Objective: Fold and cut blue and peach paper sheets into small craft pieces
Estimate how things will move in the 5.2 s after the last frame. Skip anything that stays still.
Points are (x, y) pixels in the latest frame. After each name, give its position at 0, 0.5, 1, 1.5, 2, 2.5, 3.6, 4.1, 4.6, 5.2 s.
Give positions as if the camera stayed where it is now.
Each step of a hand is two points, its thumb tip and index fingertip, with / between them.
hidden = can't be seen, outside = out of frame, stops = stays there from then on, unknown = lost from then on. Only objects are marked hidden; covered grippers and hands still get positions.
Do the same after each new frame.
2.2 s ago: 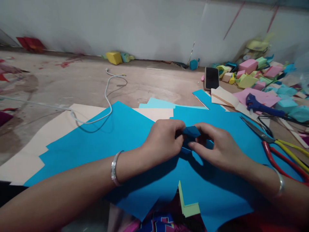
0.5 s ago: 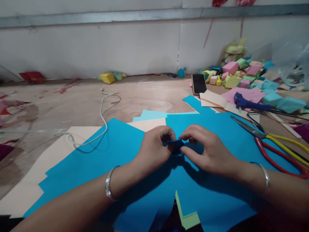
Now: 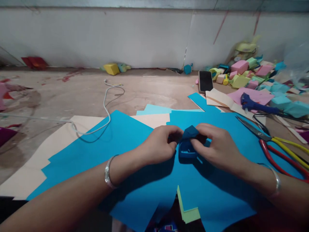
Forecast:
small blue paper box: (188, 143) (192, 145) (198, 145) (200, 144) (200, 145) (193, 144) (190, 153) (190, 157) (190, 159) (183, 158)
left hand: (177, 146)/(186, 142) (185, 143)/(189, 140) (192, 144)/(199, 135) (196, 142)/(200, 138) (199, 146)/(192, 142) (183, 144)/(184, 146) (182, 145)/(186, 150) (184, 148)/(186, 151) (183, 148)/(185, 152) (177, 152)/(176, 153)
right hand: (194, 138)/(194, 144) (195, 139)/(194, 140) (197, 139)/(191, 140) (196, 138)/(193, 139) (192, 144)/(192, 138) (194, 146)/(194, 145) (204, 152)/(193, 149) (197, 152)/(191, 152) (192, 149)/(190, 152) (191, 152)/(193, 158)

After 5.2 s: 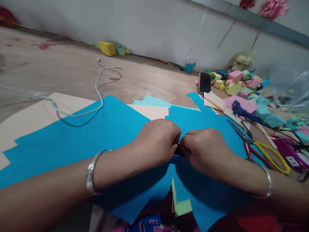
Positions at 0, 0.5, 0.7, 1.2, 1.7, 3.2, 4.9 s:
small blue paper box: (179, 152) (177, 149) (179, 138) (175, 131) (178, 136) (178, 135) (182, 94)
left hand: (174, 146)/(173, 147) (166, 144)/(169, 148) (172, 139)/(188, 134) (175, 110)/(184, 127) (184, 111)/(190, 135) (183, 112)/(185, 131) (169, 119)/(174, 121)
right hand: (188, 147)/(189, 153) (186, 144)/(188, 155) (188, 137)/(188, 144) (180, 126)/(177, 130) (184, 129)/(180, 135) (181, 132)/(176, 134) (190, 94)/(184, 92)

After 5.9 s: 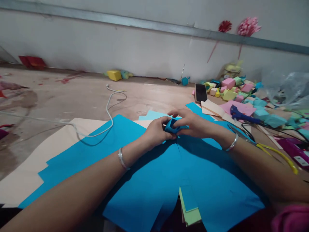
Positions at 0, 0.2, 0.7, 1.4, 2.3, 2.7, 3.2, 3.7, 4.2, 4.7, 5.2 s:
small blue paper box: (171, 126) (170, 123) (172, 119) (185, 108) stops
peach paper sheet: hidden hidden hidden hidden (159, 134) (155, 134) (154, 133) (151, 136) (125, 121) (151, 101) hidden
stack of blue paper sheets: (104, 147) (104, 147) (104, 147) (104, 147) (129, 180) (125, 184) (120, 181) (122, 181) (125, 178) (127, 176) (121, 178)
left hand: (175, 138)/(175, 125) (175, 134)/(173, 122) (174, 130)/(169, 115) (169, 126)/(167, 116) (151, 104)/(150, 99) (140, 183)/(146, 152) (135, 196)/(138, 158) (134, 195)/(138, 159) unknown
right hand: (176, 133)/(174, 132) (175, 130)/(173, 129) (175, 124)/(173, 126) (187, 112)/(185, 105) (149, 128)/(151, 126) (150, 130)/(151, 127) (152, 128)/(152, 126) (151, 130)/(153, 130) (147, 101)/(140, 99) (182, 62)/(177, 56) unknown

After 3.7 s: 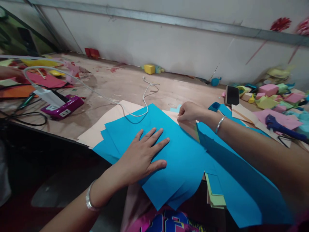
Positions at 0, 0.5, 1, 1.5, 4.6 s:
peach paper sheet: (182, 124) (168, 106) (189, 93) hidden (221, 186)
stack of blue paper sheets: (152, 155) (154, 154) (155, 153) (150, 155) (144, 140)
right hand: (180, 120)/(181, 120) (187, 93)/(180, 90) (231, 60)/(225, 54) unknown

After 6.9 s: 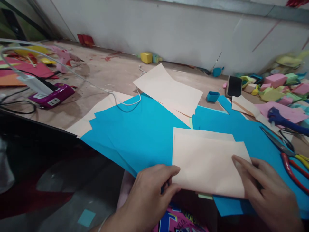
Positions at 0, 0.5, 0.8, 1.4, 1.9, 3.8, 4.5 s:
peach paper sheet: (209, 162) (208, 162) (217, 149) (230, 149) (230, 149) (244, 155) (244, 155)
left hand: (177, 185)/(180, 171) (172, 190)/(180, 180) (188, 165)/(191, 163) (203, 163)/(207, 158) (202, 161)/(207, 158) (207, 160)/(212, 159) (211, 165)/(215, 163)
right hand: (239, 170)/(234, 157) (237, 171)/(233, 158) (242, 154)/(236, 151) (260, 159)/(253, 152) (261, 161)/(254, 153) (305, 176)/(301, 166) (276, 193)/(279, 175)

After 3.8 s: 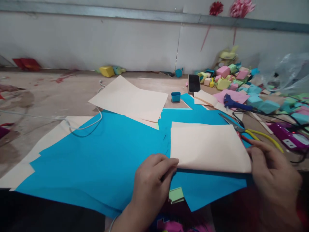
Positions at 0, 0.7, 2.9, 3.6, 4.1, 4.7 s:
peach paper sheet: (207, 148) (205, 148) (188, 182) (184, 166) (186, 158) (199, 141)
left hand: (173, 165)/(178, 162) (177, 169)/(182, 165) (153, 178)/(159, 172) (146, 170)/(150, 163) (139, 169)/(146, 168) (173, 142)/(168, 141)
right hand: (253, 150)/(251, 142) (236, 174)/(233, 158) (254, 181)/(239, 154) (229, 178)/(231, 180) (225, 163)/(228, 166) (233, 142)/(239, 136)

